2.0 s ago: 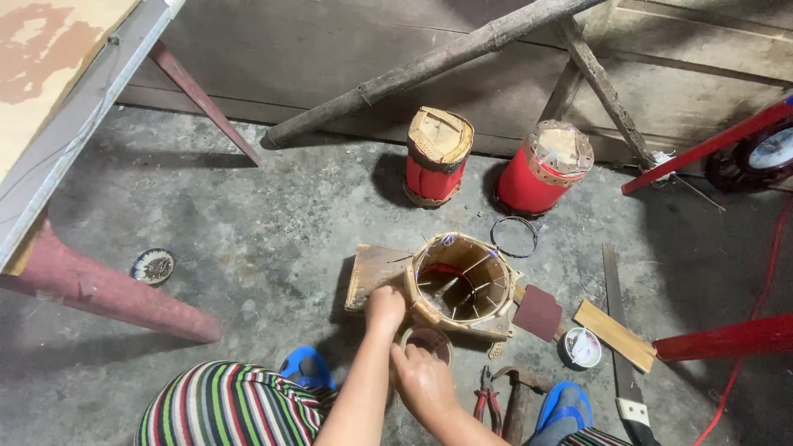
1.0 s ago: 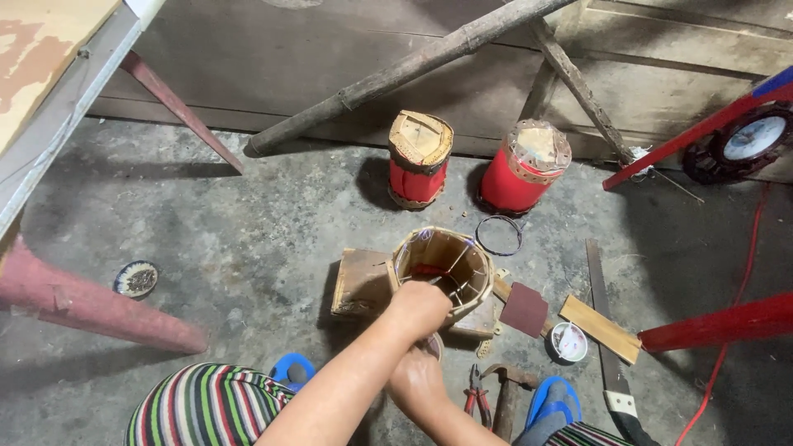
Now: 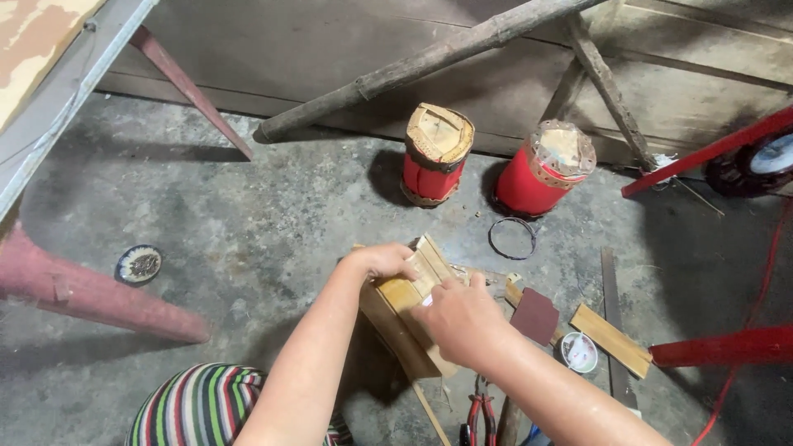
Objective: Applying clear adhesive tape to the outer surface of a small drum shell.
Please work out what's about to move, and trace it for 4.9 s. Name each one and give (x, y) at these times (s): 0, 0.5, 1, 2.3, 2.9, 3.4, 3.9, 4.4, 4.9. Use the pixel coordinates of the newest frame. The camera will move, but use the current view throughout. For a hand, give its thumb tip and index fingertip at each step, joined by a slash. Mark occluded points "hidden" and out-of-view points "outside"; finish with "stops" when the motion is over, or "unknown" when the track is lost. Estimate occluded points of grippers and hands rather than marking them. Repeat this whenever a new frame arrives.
wooden slatted drum shell: (415, 310) (408, 301) (402, 298) (416, 301) stops
roll of clear tape: (430, 301) (413, 291) (404, 280) (416, 286) (422, 283) (424, 282) (425, 280) (427, 278) (432, 278)
left hand: (416, 279)/(405, 273) (399, 269)/(402, 260) (375, 292)/(388, 231) (371, 298)/(388, 242) (375, 299)/(390, 241) (376, 300)/(390, 241) (376, 302)/(390, 243) (380, 303)/(391, 243) (383, 304)/(392, 242)
right hand: (447, 331)/(427, 317) (429, 317)/(411, 305) (421, 306)/(397, 289) (447, 271)/(435, 263) (449, 264)/(443, 260) (453, 264)/(443, 257) (456, 261)/(444, 254) (457, 258)/(447, 251) (463, 258)/(450, 251)

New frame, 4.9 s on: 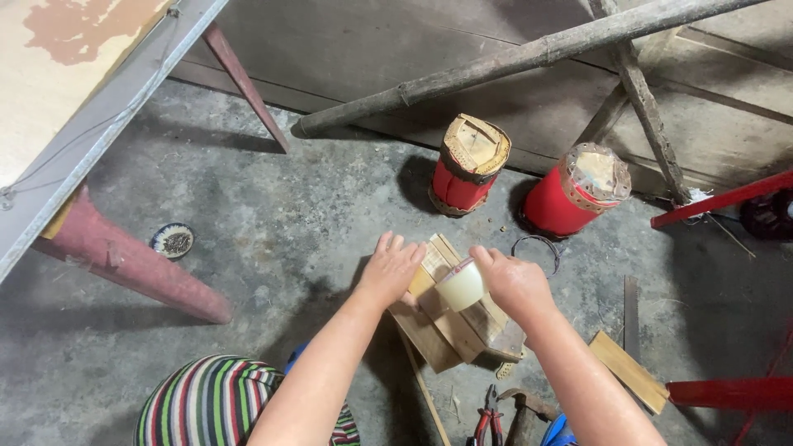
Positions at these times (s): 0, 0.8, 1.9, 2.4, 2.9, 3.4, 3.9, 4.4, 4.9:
wooden slatted drum shell: (445, 310) (451, 307) (459, 304) (459, 304) (455, 308) (459, 310) (464, 309) (468, 314) (458, 315)
roll of clear tape: (461, 286) (472, 282) (475, 268) (475, 269) (471, 276) (484, 274) (493, 272) (518, 268) (500, 271)
left hand: (407, 307)/(423, 246) (412, 309)/(426, 249) (460, 287)/(419, 237) (436, 259)/(424, 242) (431, 264)/(422, 252) (432, 267)/(426, 255) (436, 271)/(433, 257) (442, 276)/(437, 263) (435, 272)/(417, 268)
right hand: (494, 270)/(482, 261) (504, 264)/(494, 259) (508, 260)/(499, 246) (506, 271)/(493, 236) (503, 268)/(480, 243) (518, 269)/(502, 247) (521, 260)/(514, 249) (550, 264)/(539, 247) (527, 277)/(525, 249)

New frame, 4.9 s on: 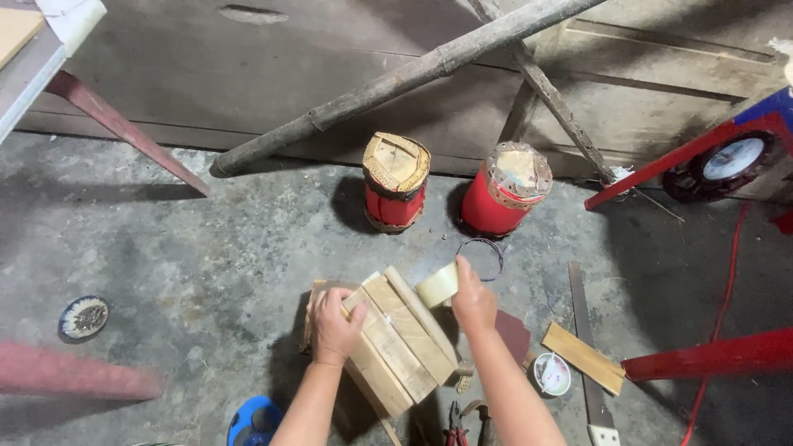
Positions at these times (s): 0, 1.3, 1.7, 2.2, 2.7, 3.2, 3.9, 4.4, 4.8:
wooden slatted drum shell: (396, 342) (401, 315) (388, 324) (393, 326) (392, 337) (392, 339) (396, 335) (396, 342) (390, 340)
roll of clear tape: (439, 285) (441, 288) (414, 294) (410, 291) (402, 299) (409, 290) (412, 275) (397, 289) (397, 289)
left hand: (367, 302)/(349, 300) (379, 275)/(377, 282) (357, 295)/(360, 295) (350, 295)/(351, 286) (353, 295)/(341, 299) (355, 300)/(340, 305) (348, 303)/(337, 310) (349, 296)/(342, 294) (349, 297)/(342, 298)
right hand: (465, 287)/(459, 259) (467, 285)/(459, 257) (443, 286)/(428, 260) (418, 288)/(418, 268) (426, 301)/(413, 276) (427, 285)/(423, 267) (434, 265)/(426, 258) (473, 304)/(444, 287) (449, 303)/(425, 288)

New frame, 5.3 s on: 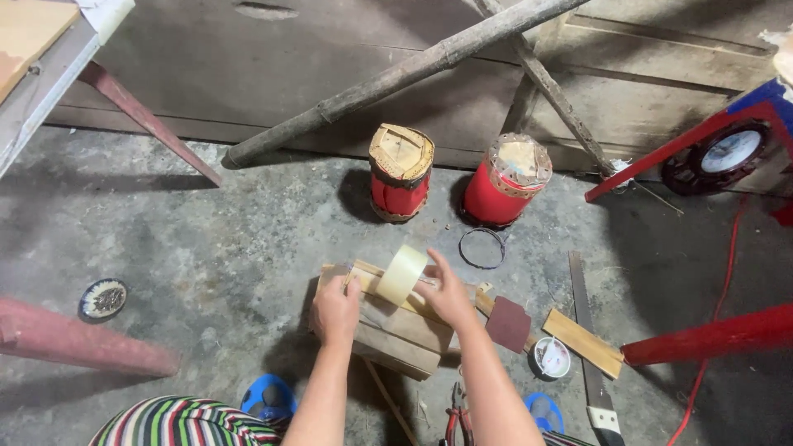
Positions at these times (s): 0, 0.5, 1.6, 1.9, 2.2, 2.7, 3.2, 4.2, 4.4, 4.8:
wooden slatted drum shell: (399, 321) (400, 321) (396, 332) (392, 332) (391, 335) (404, 318) (404, 301) (390, 307) (387, 313) (382, 319)
roll of clear tape: (403, 275) (410, 268) (420, 270) (420, 272) (417, 273) (422, 258) (422, 254) (406, 239) (394, 245) (390, 254)
left hand: (357, 281)/(352, 284) (356, 282)/(353, 285) (356, 295)/(354, 292) (357, 298)/(354, 297) (387, 276)/(355, 282) (375, 281)/(365, 278) (377, 276)/(370, 271) (348, 308)/(345, 303) (345, 319)/(339, 316) (339, 270)/(341, 294)
right hand: (411, 286)/(430, 250) (422, 265)/(417, 258) (444, 274)/(442, 264) (443, 272)/(443, 261) (440, 269)/(437, 259) (449, 252)/(444, 244) (455, 236)/(451, 222) (409, 240)/(421, 212) (396, 250)/(407, 218) (395, 256)/(404, 226)

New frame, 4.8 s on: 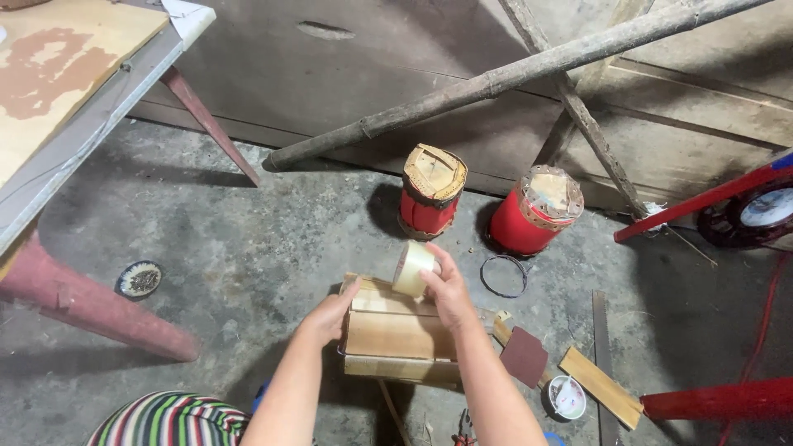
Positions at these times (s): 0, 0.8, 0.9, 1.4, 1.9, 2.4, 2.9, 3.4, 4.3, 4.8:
wooden slatted drum shell: (399, 332) (399, 305) (398, 306) (397, 302) (388, 310) (391, 316) (395, 317) (392, 317) (410, 319) (404, 309)
roll of clear tape: (415, 269) (419, 262) (419, 261) (420, 283) (410, 278) (405, 279) (400, 283) (410, 285) (425, 294) (436, 285)
left hand: (364, 278)/(361, 302) (381, 294)/(380, 284) (383, 298)/(382, 287) (384, 315)/(385, 303) (371, 339)/(369, 333) (378, 349)/(364, 350) (344, 295)/(350, 301) (375, 290)/(372, 295) (393, 306)/(395, 296) (402, 322)/(405, 317)
right hand: (420, 271)/(431, 243) (424, 272)/(450, 236) (427, 272)/(453, 239) (407, 269)/(441, 241) (403, 279)/(432, 246) (394, 283)/(417, 246) (394, 275)/(398, 253) (402, 279)/(416, 261) (404, 282)/(444, 246) (428, 284)/(451, 254)

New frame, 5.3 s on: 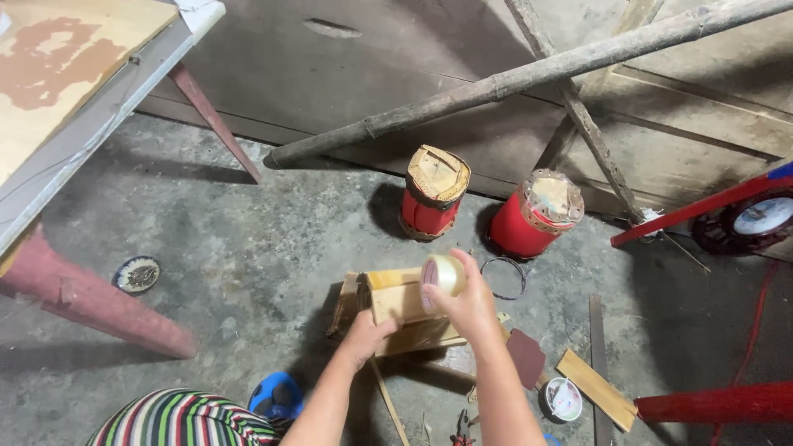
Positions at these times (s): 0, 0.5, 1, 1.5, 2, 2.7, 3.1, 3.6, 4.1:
wooden slatted drum shell: (411, 312) (409, 319) (426, 324) (430, 327) (427, 332) (426, 318) (424, 326) (426, 336) (418, 329)
roll of clear tape: (442, 281) (431, 278) (435, 261) (429, 261) (433, 270) stops
left hand: (399, 325)/(403, 314) (402, 335)/(403, 319) (404, 356)/(407, 340) (402, 359)/(405, 341) (399, 351)/(404, 343) (400, 292)/(393, 285) (420, 306)/(379, 288) (416, 313)/(377, 288) (408, 315)/(376, 278)
right hand: (427, 287)/(451, 252) (424, 291)/(451, 257) (428, 265)/(445, 247) (412, 268)/(426, 241) (405, 292)/(452, 248) (451, 309)/(480, 288) (450, 307)/(479, 305) (440, 315)/(484, 298) (444, 317)/(467, 301)

